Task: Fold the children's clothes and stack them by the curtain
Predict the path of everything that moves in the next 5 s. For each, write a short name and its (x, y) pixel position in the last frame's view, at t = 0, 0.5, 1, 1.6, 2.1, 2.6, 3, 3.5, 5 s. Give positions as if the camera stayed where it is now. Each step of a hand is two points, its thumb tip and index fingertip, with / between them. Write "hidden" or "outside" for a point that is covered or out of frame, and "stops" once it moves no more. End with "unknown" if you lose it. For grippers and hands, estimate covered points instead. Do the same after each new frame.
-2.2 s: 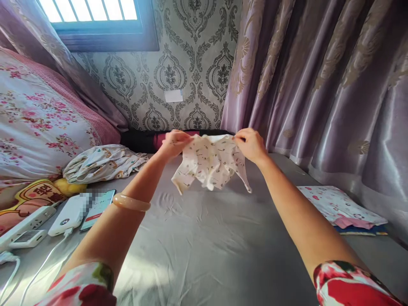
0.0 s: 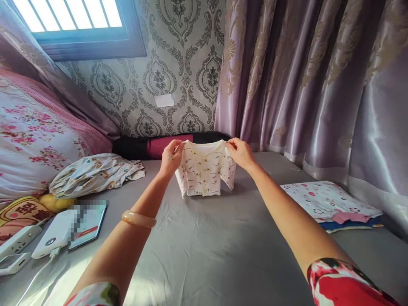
white patterned baby shirt: (204, 168) (204, 193) (206, 204) (202, 198) (201, 194) (202, 192) stops
left hand: (185, 144)/(185, 146) (185, 155)/(180, 160) (190, 176)/(191, 178) (188, 172)/(187, 174) (189, 173)/(187, 173) (194, 178)/(192, 172) (220, 200)/(222, 197) (235, 214)/(230, 205) (232, 209)/(230, 211)
right hand: (226, 144)/(225, 146) (219, 157)/(225, 161) (220, 176)/(220, 179) (217, 172)/(216, 173) (212, 170)/(216, 170) (225, 167)/(226, 176) (239, 183)/(238, 183) (253, 179)/(255, 179) (256, 176)/(256, 175)

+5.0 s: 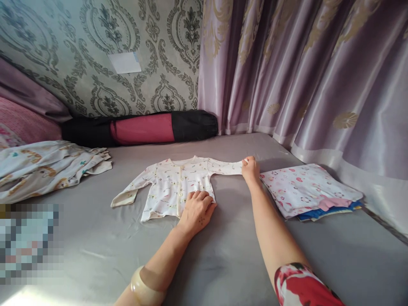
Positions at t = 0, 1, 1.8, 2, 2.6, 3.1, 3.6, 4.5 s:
left hand: (215, 203)/(214, 205) (186, 181)/(189, 185) (127, 195)/(125, 195) (122, 195)/(125, 189) (114, 184)/(119, 176) (116, 185)/(117, 181) (133, 185)/(137, 182) (148, 211)/(143, 218)
right hand: (244, 162)/(244, 160) (196, 165)/(201, 158) (183, 163)/(187, 156) (163, 166)/(159, 164) (146, 175)/(151, 166) (147, 175)/(150, 167) (150, 172)/(153, 165) (212, 201)/(216, 204)

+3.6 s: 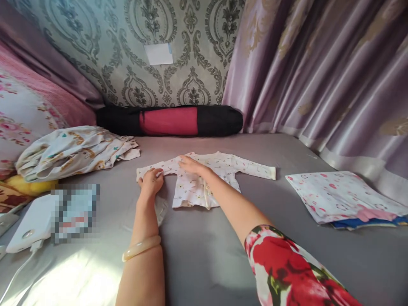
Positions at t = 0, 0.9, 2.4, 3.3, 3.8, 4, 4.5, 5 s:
left hand: (161, 174)/(164, 171) (179, 200)/(173, 206) (184, 198)/(188, 196) (178, 199)/(185, 189) (200, 193)/(205, 189) (200, 196)/(203, 196) (200, 208)/(207, 200) (210, 208)/(208, 205)
right hand: (178, 163)/(179, 157) (239, 198)/(242, 201) (240, 171)/(232, 171) (219, 180)/(224, 170) (207, 212)/(207, 199) (211, 205)/(211, 202) (220, 188)/(222, 193) (218, 183)/(212, 182)

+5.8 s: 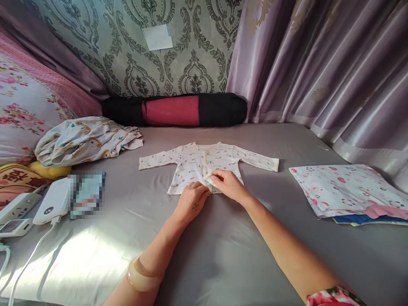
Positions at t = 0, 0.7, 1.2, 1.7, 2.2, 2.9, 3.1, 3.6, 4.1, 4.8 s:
left hand: (209, 192)/(211, 194) (196, 200)/(206, 188) (200, 197)/(207, 200) (179, 184)/(175, 177) (174, 182)/(176, 177) (203, 189)/(206, 186) (213, 196)/(216, 196) (205, 191)/(208, 180) stops
right hand: (211, 176)/(208, 181) (217, 176)/(211, 169) (210, 186)/(207, 174) (200, 196)/(197, 182) (216, 180)/(218, 168) (243, 172)/(246, 181) (239, 180)/(245, 185) (216, 179)/(219, 167) (214, 153)/(222, 145) (259, 150)/(262, 146)

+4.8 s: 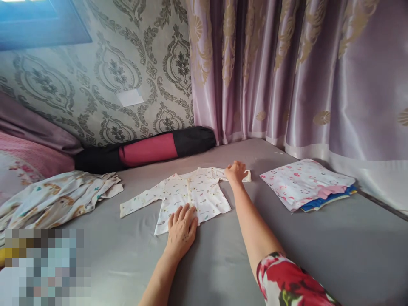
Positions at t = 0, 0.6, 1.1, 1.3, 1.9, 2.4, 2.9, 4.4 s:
left hand: (193, 219)/(195, 209) (203, 187)/(205, 184) (215, 180)/(213, 172) (213, 177)/(212, 171) (219, 182)/(213, 169) (206, 179)/(202, 170) (179, 191)/(176, 190) (178, 190)/(177, 191)
right hand: (231, 166)/(233, 163) (242, 174)/(247, 170) (238, 158)/(237, 159) (241, 156)/(238, 155) (219, 155)/(215, 153) (216, 159)/(213, 157) (199, 169)/(198, 168) (181, 183)/(181, 184)

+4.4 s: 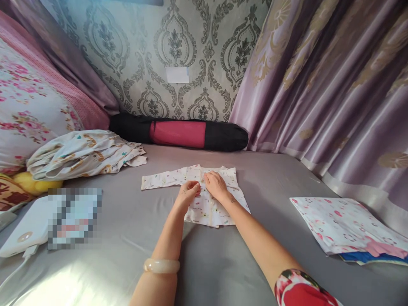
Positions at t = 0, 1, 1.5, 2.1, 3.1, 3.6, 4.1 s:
white patterned baby shirt: (214, 196) (214, 195) (214, 195) (214, 195) (214, 195) (208, 192) (206, 192)
right hand: (205, 177)/(203, 178) (214, 177)/(218, 170) (222, 175)/(229, 170) (223, 174)/(230, 169) (193, 173)/(196, 166) (152, 180)/(155, 179) (154, 177)/(153, 175)

